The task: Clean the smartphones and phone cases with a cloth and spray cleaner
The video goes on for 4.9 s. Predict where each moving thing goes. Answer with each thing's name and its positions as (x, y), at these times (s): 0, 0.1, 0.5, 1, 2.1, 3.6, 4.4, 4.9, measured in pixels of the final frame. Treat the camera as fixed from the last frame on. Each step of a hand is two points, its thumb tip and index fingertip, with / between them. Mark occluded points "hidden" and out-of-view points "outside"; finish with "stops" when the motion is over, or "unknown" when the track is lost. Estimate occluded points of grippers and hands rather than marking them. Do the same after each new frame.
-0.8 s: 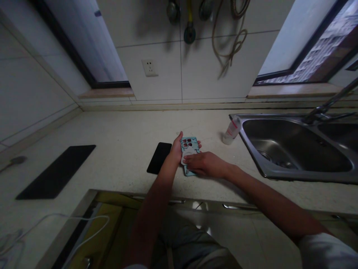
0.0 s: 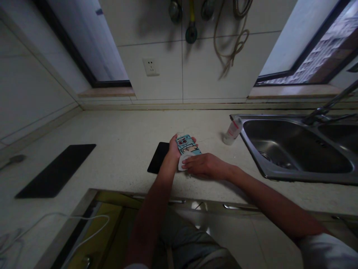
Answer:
light blue cartoon phone case: (189, 152) (189, 151) (188, 151) (187, 151) (195, 159) stops
small white wipe: (183, 162) (184, 162) (192, 157) (196, 155) (189, 148) (191, 145) (191, 144) (200, 140)
left hand: (178, 136)/(190, 136) (179, 137)/(190, 136) (178, 136)/(189, 135) (177, 137)/(189, 135) (189, 137)/(195, 139) (191, 136)/(191, 143) (192, 135)/(197, 142) (192, 136)/(201, 142)
right hand: (191, 174)/(186, 178) (193, 174)/(188, 178) (200, 169)/(196, 174) (203, 164)/(200, 166) (193, 154)/(190, 154) (193, 155)/(188, 152) (193, 154)/(188, 153) (201, 142)/(199, 143)

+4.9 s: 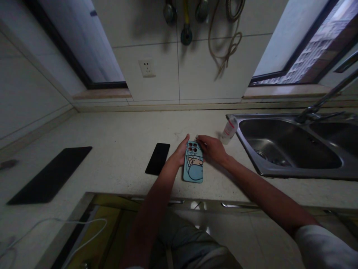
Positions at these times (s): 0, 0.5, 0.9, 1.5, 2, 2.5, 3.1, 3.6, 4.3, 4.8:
light blue cartoon phone case: (194, 161) (192, 158) (190, 156) (194, 161) (186, 151) (184, 150) (183, 150) (186, 150) (185, 141) (185, 141)
small white wipe: (197, 140) (193, 148) (185, 156) (191, 146) (184, 168) (193, 164) (198, 160) (181, 169) (194, 142) (187, 156)
left hand: (189, 137)/(198, 142) (184, 136)/(191, 139) (184, 137)/(196, 139) (188, 136)/(197, 141) (176, 135)/(189, 136) (172, 136)/(185, 134) (173, 137)/(185, 135) (174, 137)/(188, 136) (185, 133)/(186, 132) (177, 132)/(186, 132)
right hand: (199, 142)/(196, 143) (197, 149)/(191, 149) (189, 160)/(183, 161) (197, 146)/(191, 146) (189, 168)/(187, 170) (194, 166)/(196, 166) (198, 162)/(196, 161) (187, 171)/(182, 171) (198, 145)/(193, 143) (187, 158)/(187, 158)

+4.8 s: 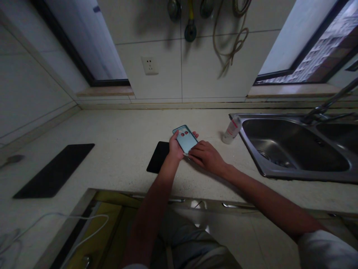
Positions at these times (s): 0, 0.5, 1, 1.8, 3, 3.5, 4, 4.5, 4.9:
light blue cartoon phone case: (186, 140) (188, 143) (193, 149) (196, 158) (195, 153) (194, 150) stops
small white wipe: (189, 155) (190, 159) (199, 147) (194, 140) (199, 138) (191, 147) (193, 145) (193, 145) (187, 156)
left hand: (179, 131)/(187, 130) (179, 130)/(190, 132) (186, 133)/(193, 137) (193, 134)/(205, 142) (189, 132)/(203, 139) (189, 131)/(200, 138) stops
right hand: (189, 157)/(189, 157) (189, 159)/(194, 158) (198, 141)/(200, 146) (198, 147)/(191, 139) (201, 142)/(200, 142) (190, 158)/(188, 159) (190, 156)/(195, 159) (189, 157)/(194, 160) (187, 166)/(191, 167)

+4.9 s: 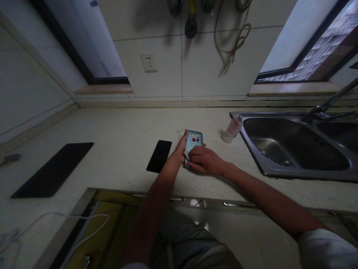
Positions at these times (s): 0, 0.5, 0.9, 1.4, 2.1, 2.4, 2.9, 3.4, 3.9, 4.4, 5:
light blue cartoon phone case: (194, 147) (193, 148) (194, 149) (195, 152) (200, 155) stops
black smartphone: (159, 156) (159, 156) (159, 156) (159, 156) (159, 156) (159, 156) (159, 156) (159, 156) (161, 155) (176, 145) (182, 148)
small white wipe: (187, 155) (191, 155) (193, 149) (197, 136) (203, 131) (205, 127) (199, 133) (200, 137) (196, 140) (198, 137) (192, 131)
left hand: (188, 130)/(200, 137) (186, 129)/(200, 136) (187, 128)/(200, 136) (189, 129)/(202, 139) (200, 139)/(199, 141) (198, 141)/(197, 138) (191, 139)/(194, 140) (173, 143)/(165, 135) (169, 152)/(159, 146) (179, 133)/(179, 136) (169, 131)/(187, 134)
right hand: (188, 165)/(191, 167) (191, 161)/(198, 164) (195, 151)/(198, 151) (201, 141)/(199, 138) (208, 131)/(205, 129) (211, 128)/(209, 128) (206, 133)/(204, 133) (205, 137)/(201, 135) (202, 140)/(198, 137) (204, 137)/(201, 134) (195, 129)/(192, 127)

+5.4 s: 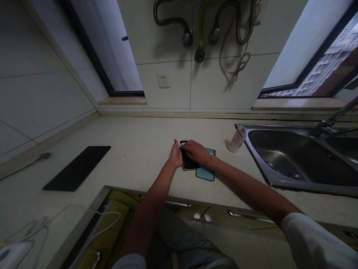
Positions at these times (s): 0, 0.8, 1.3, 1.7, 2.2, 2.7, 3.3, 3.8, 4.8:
small white wipe: (182, 146) (196, 164) (187, 139) (184, 147) (179, 159) (190, 153) hidden hidden (182, 164)
right hand: (186, 151)/(180, 150) (199, 164)/(197, 166) (189, 139)/(188, 140) (181, 147)/(179, 147) (184, 168)/(178, 163) (194, 168)/(189, 156) (181, 149)/(184, 140) (175, 144)/(176, 147) (194, 170)/(184, 172)

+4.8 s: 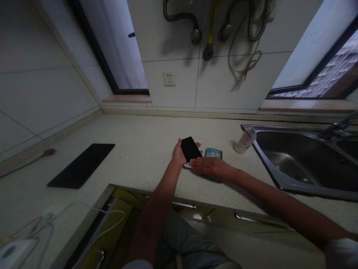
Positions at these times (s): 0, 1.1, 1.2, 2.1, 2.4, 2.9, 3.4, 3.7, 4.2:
small white wipe: (189, 164) (192, 134) (191, 134) (180, 145) (184, 161) (196, 159) (194, 148) (190, 160) (192, 154)
left hand: (180, 139)/(193, 139) (184, 139)/(197, 140) (184, 139)/(197, 140) (177, 139)/(191, 139) (176, 139)/(194, 138) (187, 139)/(197, 141) (191, 139)/(198, 144) (186, 137)/(199, 139) (185, 138)/(200, 140)
right hand: (200, 171)/(190, 172) (195, 138)/(193, 137) (194, 137)/(192, 137) (186, 154)/(184, 156) (188, 167)/(189, 169) (202, 157)/(200, 160) (200, 153)/(197, 152) (194, 165)/(192, 165) (198, 158)/(197, 160)

